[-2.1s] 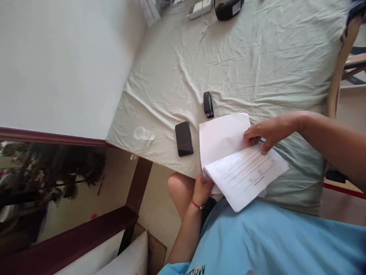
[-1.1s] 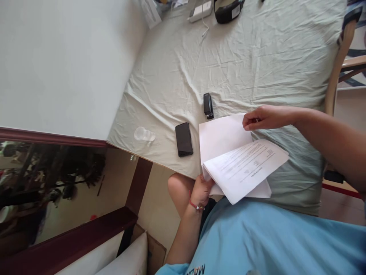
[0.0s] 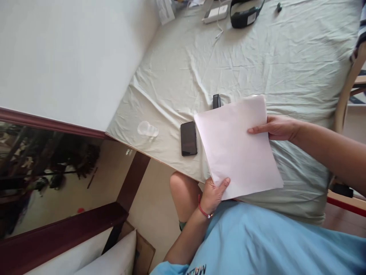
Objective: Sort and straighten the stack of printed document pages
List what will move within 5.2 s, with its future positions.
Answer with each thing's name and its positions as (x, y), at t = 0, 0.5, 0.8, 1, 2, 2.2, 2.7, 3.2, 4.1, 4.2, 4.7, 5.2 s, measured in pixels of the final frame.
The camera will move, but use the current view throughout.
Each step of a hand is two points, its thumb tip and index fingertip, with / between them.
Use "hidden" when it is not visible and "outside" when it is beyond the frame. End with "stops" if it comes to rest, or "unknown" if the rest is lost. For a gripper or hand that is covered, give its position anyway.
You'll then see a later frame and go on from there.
stack of printed white pages: (239, 148) (237, 148) (247, 155) (255, 166) (255, 159) (255, 159) (259, 163) (261, 167) (257, 165) (254, 167) (243, 170) (242, 169)
left hand: (230, 178)/(230, 174) (213, 145)/(214, 144) (226, 149)/(227, 149) (235, 156)/(237, 157) (224, 144)/(232, 148) (228, 141)/(236, 139) (235, 142)/(241, 139) (239, 142)/(242, 153) (231, 153)/(236, 159) (231, 154)/(237, 158) (225, 160)/(231, 162) (218, 158)/(227, 162)
right hand: (251, 131)/(241, 127) (246, 133)/(238, 129) (249, 120)/(247, 109) (253, 117)/(246, 106) (255, 118)/(250, 119) (254, 118)/(250, 119) (250, 122)/(244, 123) (249, 124)/(250, 130) (248, 121)/(254, 129) (247, 123)/(252, 130) (234, 127)/(239, 132) (228, 125)/(236, 131)

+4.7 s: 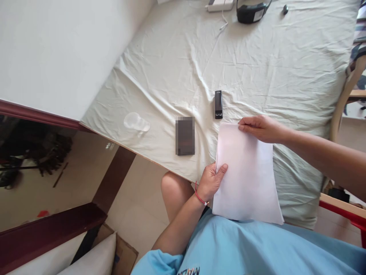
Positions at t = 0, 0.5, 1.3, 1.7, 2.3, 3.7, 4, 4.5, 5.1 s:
stack of printed white pages: (246, 173) (245, 172) (243, 159) (245, 153) (248, 153) (235, 156) (235, 157) (237, 159) (245, 163)
left hand: (229, 163)/(232, 164) (221, 160)/(228, 164) (215, 144)/(217, 151) (217, 140)/(219, 145) (217, 141)/(219, 147) (211, 171)/(209, 186) (217, 174)/(212, 180) (219, 175)/(211, 179) (221, 178)/(213, 181)
right hand: (239, 128)/(243, 134) (232, 125)/(239, 132) (228, 116)/(231, 120) (229, 108)/(226, 106) (228, 113)/(216, 108) (253, 123)/(256, 123) (256, 123)/(256, 122) (260, 119)/(259, 121) (337, 188)/(304, 190)

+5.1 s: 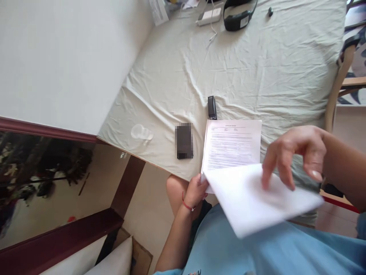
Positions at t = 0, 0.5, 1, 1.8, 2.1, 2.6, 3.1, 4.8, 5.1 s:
right hand: (309, 179)/(286, 183) (267, 184)/(254, 188) (247, 125)/(249, 122) (249, 124)/(249, 123) (251, 123)/(253, 126) (249, 128)/(250, 130) (244, 130)/(247, 130) (248, 137)/(250, 136) (244, 126)/(246, 124)

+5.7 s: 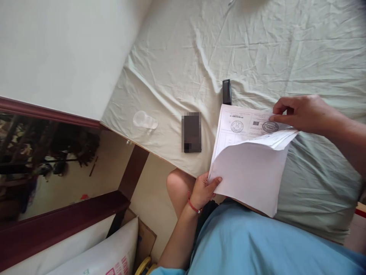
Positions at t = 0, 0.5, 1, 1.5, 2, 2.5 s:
stack of printed white pages: (250, 157) (250, 156) (252, 164) (250, 156) stops
right hand: (271, 119)/(275, 117) (275, 113)/(273, 115) (278, 130)/(276, 127) (267, 121)/(261, 111) (275, 117)/(272, 118) (266, 123)/(258, 115)

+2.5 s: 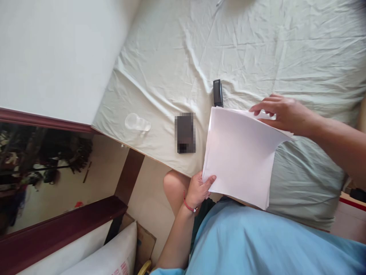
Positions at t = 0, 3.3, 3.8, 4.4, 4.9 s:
left hand: (218, 174)/(212, 179) (217, 173)/(212, 179) (218, 175)/(211, 178) (217, 175)/(211, 170) (208, 168)/(210, 178)
right hand: (255, 120)/(248, 113) (265, 114)/(271, 117) (266, 119)/(267, 116) (273, 128)/(285, 121) (283, 116)/(282, 113)

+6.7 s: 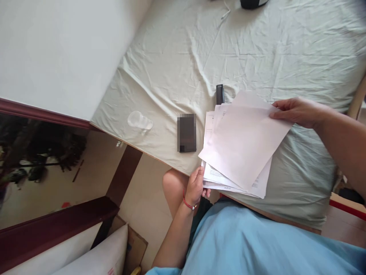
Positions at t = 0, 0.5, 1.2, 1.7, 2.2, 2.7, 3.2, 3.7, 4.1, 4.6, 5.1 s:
stack of printed white pages: (239, 151) (238, 153) (236, 153) (229, 152) (227, 152) (234, 151) (235, 153) (233, 152) (218, 152) stops
loose white sheets with blank top page: hidden hidden (262, 147) (262, 154) (265, 154) (284, 159) (278, 156) (272, 153) (268, 151) (283, 156) (285, 154)
left hand: (204, 165)/(208, 177) (214, 172)/(210, 173) (217, 174)/(211, 173) (212, 168)/(211, 173) (212, 168)/(211, 174) (213, 169)/(212, 173) (213, 171)/(212, 174) (212, 170)/(212, 174) (212, 169)/(213, 173) (209, 167)/(212, 172) (209, 167)/(211, 173)
right hand: (267, 119)/(269, 116) (273, 115)/(272, 113) (280, 119)/(278, 119) (274, 121)/(275, 119) (274, 121)/(275, 118) (295, 103)/(291, 98) unknown

